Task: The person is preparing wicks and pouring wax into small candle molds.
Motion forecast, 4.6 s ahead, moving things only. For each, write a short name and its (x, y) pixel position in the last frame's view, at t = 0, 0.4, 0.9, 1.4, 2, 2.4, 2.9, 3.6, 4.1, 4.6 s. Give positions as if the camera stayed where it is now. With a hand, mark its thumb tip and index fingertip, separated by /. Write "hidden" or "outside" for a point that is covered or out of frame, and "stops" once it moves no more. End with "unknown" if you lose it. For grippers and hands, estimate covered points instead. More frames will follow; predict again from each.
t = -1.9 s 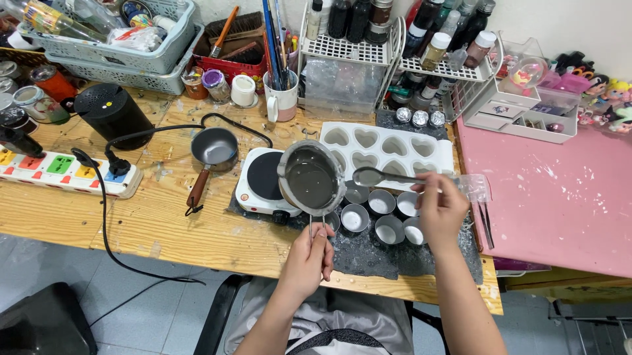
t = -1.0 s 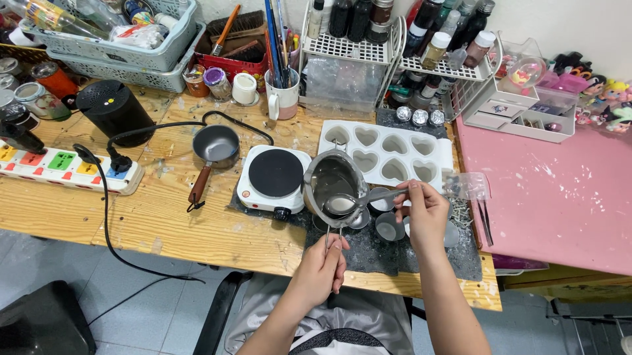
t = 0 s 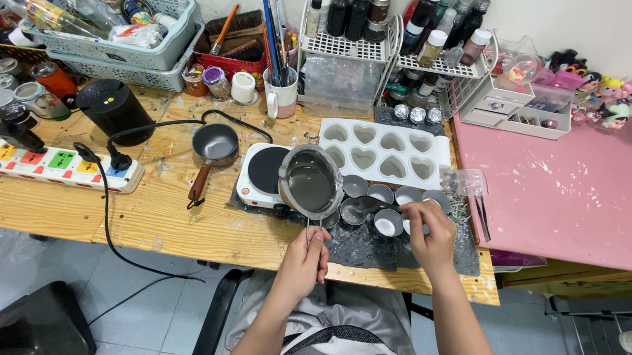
steel melting pot with wire handle: (311, 181) (311, 181) (310, 182) (317, 182) (356, 184) (366, 184) (347, 176) (346, 178) (371, 189) (367, 190)
metal spoon: (383, 205) (374, 208) (375, 209) (385, 204) (390, 192) (397, 194) (417, 187) (423, 184) (404, 197) (409, 204)
left hand: (320, 233)/(329, 241) (320, 233)/(328, 241) (320, 234)/(328, 241) (325, 233)/(333, 242) (356, 238)/(364, 246) (367, 236)/(374, 247) (354, 228)/(361, 237) (352, 230)/(359, 239) (372, 242)/(378, 252) (368, 242)/(374, 253)
right hand: (411, 207)/(405, 207) (385, 220)/(383, 216) (387, 215)/(385, 213) (414, 210)/(409, 209) (420, 188)/(412, 188) (444, 177)/(427, 183) (470, 174)/(452, 179) (465, 189)/(453, 188) (435, 190)/(423, 192) (463, 190)/(445, 195)

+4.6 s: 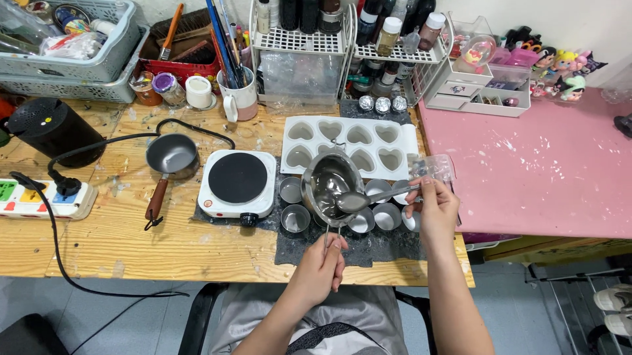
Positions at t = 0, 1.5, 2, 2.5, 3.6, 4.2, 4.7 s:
steel melting pot with wire handle: (333, 188) (326, 183) (362, 186) (365, 181) (337, 172) (366, 185) (361, 186)
metal spoon: (377, 197) (391, 208) (403, 191) (399, 192) (410, 187) (397, 197) (406, 203)
left hand: (338, 241)/(346, 251) (333, 235)/(341, 244) (363, 237)/(369, 248) (368, 234)/(374, 243) (345, 224)/(352, 233) (369, 238)/(374, 248) (364, 239)/(370, 249)
right hand: (427, 178)/(411, 184) (425, 220)/(417, 219) (441, 194)/(431, 192) (441, 181)/(426, 184) (434, 190)/(427, 191) (430, 194)/(419, 195) (459, 193)/(443, 195)

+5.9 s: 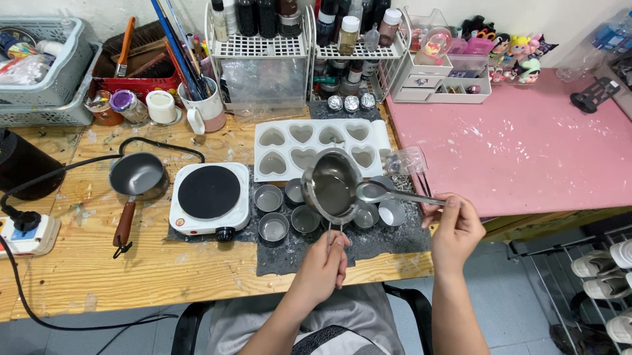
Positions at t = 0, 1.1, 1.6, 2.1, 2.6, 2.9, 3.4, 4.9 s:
steel melting pot with wire handle: (332, 185) (344, 176) (337, 173) (333, 175) (333, 175) (334, 175) (337, 176) (339, 179)
metal spoon: (397, 195) (395, 186) (411, 183) (408, 187) (398, 189) (399, 188) (414, 188) (428, 202)
left hand: (341, 239)/(349, 247) (356, 226)/(361, 235) (350, 224)/(355, 232) (346, 224)/(351, 233) (346, 226)/(352, 234) stops
right hand: (451, 197)/(437, 196) (447, 175)/(432, 180) (446, 182)/(437, 183) (427, 191)/(424, 192) (420, 187)/(414, 187) (421, 187)/(415, 186) (444, 193)/(437, 193) (480, 190)/(463, 194)

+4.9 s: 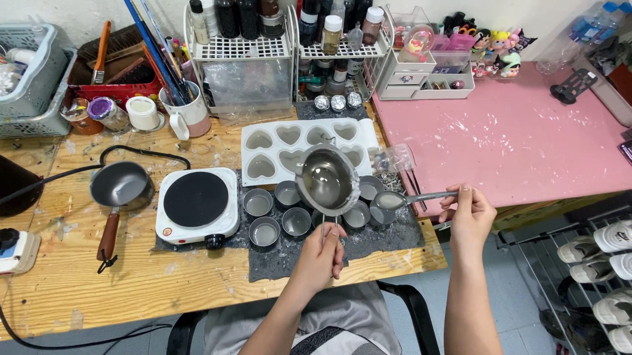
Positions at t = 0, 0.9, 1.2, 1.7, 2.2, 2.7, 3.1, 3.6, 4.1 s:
steel melting pot with wire handle: (327, 179) (303, 191) (260, 187) (177, 187) (186, 181) stops
metal spoon: (416, 198) (353, 187) (292, 199) (209, 188) stops
left hand: (336, 231)/(344, 238) (307, 242)/(318, 251) (262, 241)/(279, 248) (181, 236)/(201, 236) (172, 230)/(210, 226) (171, 239)/(217, 224) (172, 253)/(211, 234) (200, 285)/(236, 285) (206, 260)/(235, 239)
right hand: (465, 184)/(450, 189) (407, 192)/(394, 189) (314, 193)/(308, 179) (336, 230)/(331, 221) (291, 252)/(297, 231) (256, 244)/(264, 207) (253, 244)/(260, 212) (259, 214)/(267, 182) (249, 214)/(250, 178)

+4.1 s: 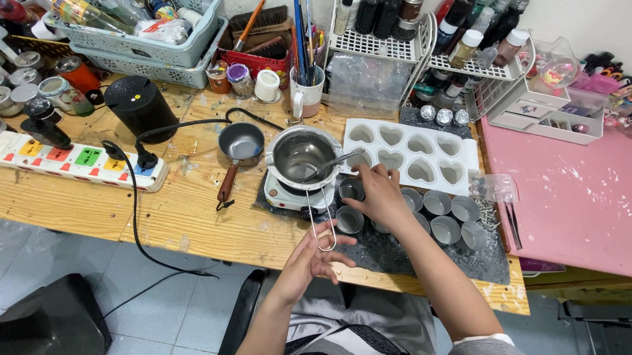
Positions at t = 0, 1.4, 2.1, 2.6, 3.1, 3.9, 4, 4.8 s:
left hand: (312, 231)/(336, 221) (347, 240)/(333, 220) (346, 237)/(333, 221) (348, 237)/(332, 219) (347, 238)/(332, 221) (352, 242)/(343, 227) (363, 244)/(359, 232) (419, 249)/(404, 218)
right hand: (345, 202)/(356, 169) (377, 234)/(396, 197) (373, 239)/(391, 205) (373, 201)/(391, 176) (371, 202)/(393, 177) (400, 212)/(418, 181) (401, 210)/(417, 180) (416, 206)/(439, 184)

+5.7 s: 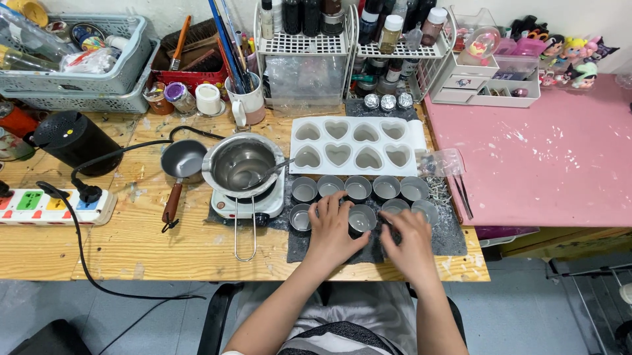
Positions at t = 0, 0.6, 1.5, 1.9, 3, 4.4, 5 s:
left hand: (367, 236)/(349, 206) (370, 230)/(349, 205) (373, 231)/(348, 199) (372, 230)/(350, 198) (382, 232)/(363, 198) (394, 233)/(377, 202) (355, 269)/(358, 250)
right hand: (383, 229)/(382, 214) (388, 225)/(403, 193) (387, 208)/(409, 177) (378, 197)/(388, 165) (422, 220)/(442, 192) (402, 197)/(419, 177) (422, 187)/(429, 175)

